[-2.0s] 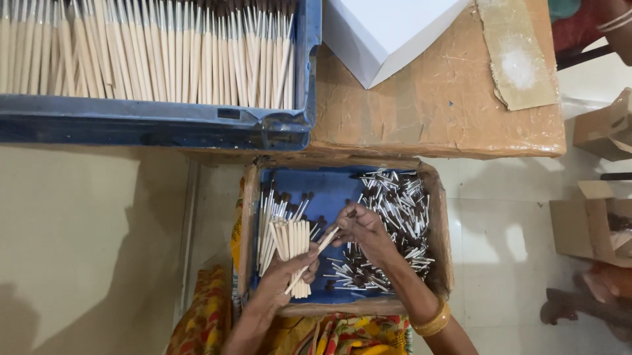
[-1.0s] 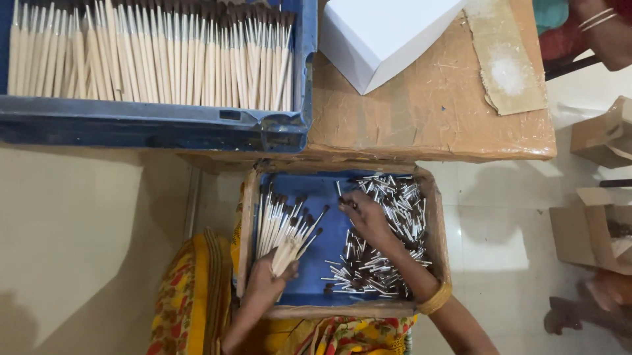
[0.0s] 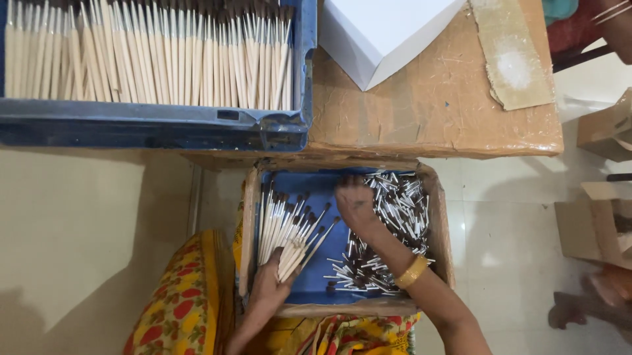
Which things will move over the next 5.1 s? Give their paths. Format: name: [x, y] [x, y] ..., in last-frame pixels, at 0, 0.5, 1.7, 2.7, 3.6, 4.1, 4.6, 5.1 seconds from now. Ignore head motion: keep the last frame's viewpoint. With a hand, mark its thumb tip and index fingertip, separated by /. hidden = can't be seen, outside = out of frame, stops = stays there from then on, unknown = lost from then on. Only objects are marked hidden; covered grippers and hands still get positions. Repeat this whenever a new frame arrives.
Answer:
bundle of wooden brush handles: [290, 260] [296, 246] [293, 247] [290, 250] [286, 256] [296, 254] [291, 259] [298, 250]
left hand: [298, 268]/[290, 249] [314, 245]/[316, 243] [310, 248]/[314, 243] [308, 253]/[310, 250] [295, 265]/[293, 259] [315, 254]/[315, 251] [299, 265]/[297, 258] [315, 251]/[319, 247]
right hand: [338, 193]/[343, 186] [344, 212]/[340, 215] [346, 215]/[343, 215] [348, 203]/[350, 200] [348, 204]/[351, 185] [339, 224]/[338, 226] [356, 200]/[360, 195] [348, 216]/[344, 218]

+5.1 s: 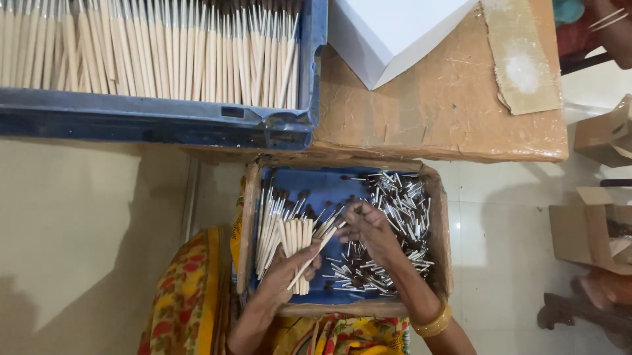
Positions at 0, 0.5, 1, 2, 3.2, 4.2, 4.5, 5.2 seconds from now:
bundle of wooden brush handles: [296, 247] [296, 260] [290, 252] [296, 263] [306, 266] [296, 252] [286, 258] [278, 251]
left hand: [314, 248]/[317, 244] [301, 265]/[298, 251] [310, 252]/[313, 250] [289, 272]/[290, 252] [305, 265]/[306, 254] [312, 259]/[317, 250] [293, 267]/[295, 255] [290, 256]/[285, 245]
right hand: [348, 214]/[344, 215] [336, 213]/[335, 212] [340, 210]/[339, 210] [363, 200]/[357, 187] [330, 236]/[332, 236] [334, 230]/[334, 235] [354, 201]/[347, 190] [350, 192]/[345, 186]

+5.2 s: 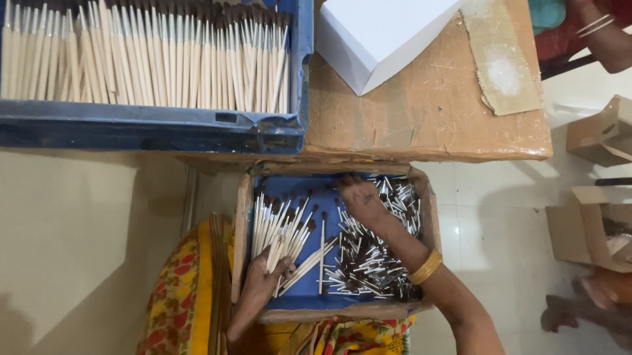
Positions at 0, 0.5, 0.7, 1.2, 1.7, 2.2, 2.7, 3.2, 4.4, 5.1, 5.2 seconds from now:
bundle of wooden brush handles: [276, 252] [284, 253] [284, 252] [311, 263] [289, 248] [287, 253] [286, 262] [290, 254] [294, 254] [297, 251] [307, 261]
left hand: [289, 258]/[283, 247] [301, 250]/[305, 250] [307, 254]/[309, 252] [300, 266]/[307, 252] [305, 254]/[299, 242] [310, 256]/[312, 252] [294, 265]/[287, 250] [308, 253]/[315, 244] [295, 266]/[295, 254] [315, 258]/[318, 251] [309, 261]/[314, 253]
right hand: [346, 194]/[341, 187] [334, 219]/[331, 220] [332, 223]/[331, 224] [325, 214]/[308, 204] [331, 207]/[332, 202] [334, 223]/[335, 224] [363, 208]/[358, 195] [344, 219]/[342, 218] [350, 199]/[347, 191] [337, 227]/[335, 230] [335, 228]/[332, 233]

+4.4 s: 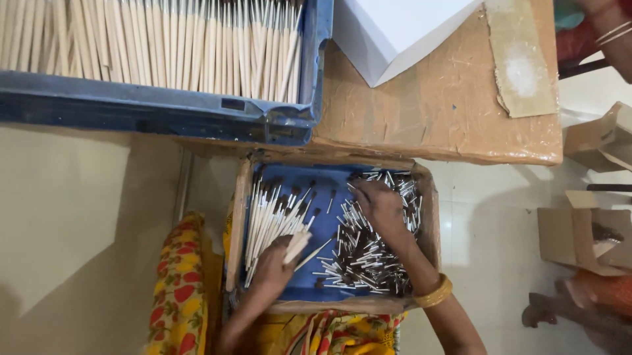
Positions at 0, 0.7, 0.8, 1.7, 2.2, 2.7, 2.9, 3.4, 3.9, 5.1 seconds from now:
bundle of wooden brush handles: [295, 248] [299, 245] [309, 256] [294, 250] [302, 256] [287, 246] [296, 245] [296, 253] [301, 254] [280, 247]
left hand: [295, 259]/[296, 248] [318, 254]/[321, 247] [311, 257]/[316, 248] [311, 252]/[317, 244] [295, 260]/[297, 245] [302, 253]/[309, 242] [311, 251]/[319, 246] [309, 263]/[315, 253] [315, 260]/[318, 252] [289, 255]/[293, 251]
right hand: [356, 195]/[354, 187] [342, 223]/[340, 226] [340, 225]/[336, 229] [344, 214]/[342, 218] [340, 217]/[340, 219] [345, 205]/[344, 204] [343, 221]/[339, 221] [331, 238]/[330, 239] [337, 229]/[340, 231] [355, 194]/[359, 189]

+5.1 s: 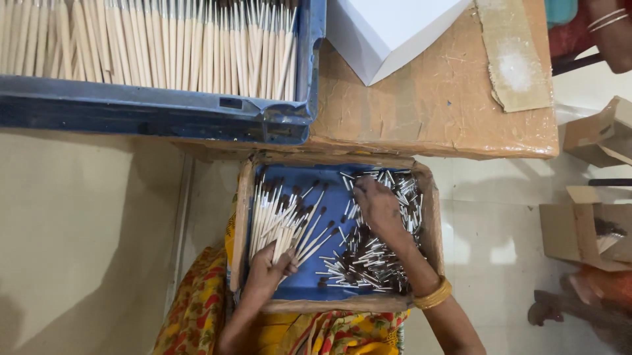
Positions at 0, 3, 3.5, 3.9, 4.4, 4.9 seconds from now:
bundle of wooden brush handles: [282, 245] hidden hidden hidden [293, 227] [299, 232]

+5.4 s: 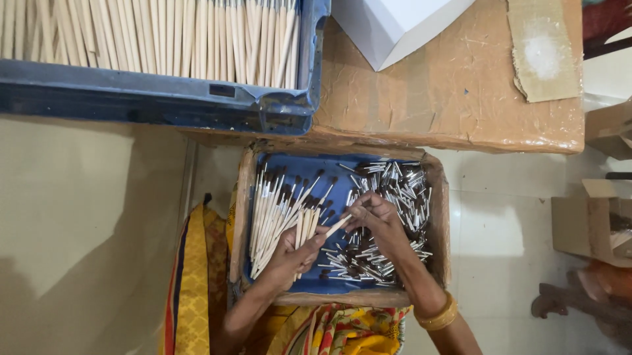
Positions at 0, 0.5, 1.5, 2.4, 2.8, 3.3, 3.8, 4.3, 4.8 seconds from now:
bundle of wooden brush handles: [306, 232] [278, 244] [313, 247] [287, 231] [297, 238] [302, 241] [327, 243] [285, 234] [307, 237]
wooden paintbrush: [334, 228] [317, 236] hidden hidden hidden hidden hidden hidden hidden
left hand: [321, 238]/[329, 233] [285, 247]/[289, 241] [302, 247]/[310, 227] [295, 239]/[296, 231] [305, 238]/[312, 233] [315, 242]/[324, 240] [317, 250]/[325, 231] [293, 242]/[298, 239] [320, 244]/[329, 236]
right hand: [357, 206]/[355, 208] [341, 177]/[343, 169] [337, 222]/[333, 224] [344, 193]/[334, 179] [346, 201]/[347, 198] [351, 213]/[348, 214] [347, 215]/[345, 220] [349, 223]/[342, 209] [357, 212]/[354, 213]

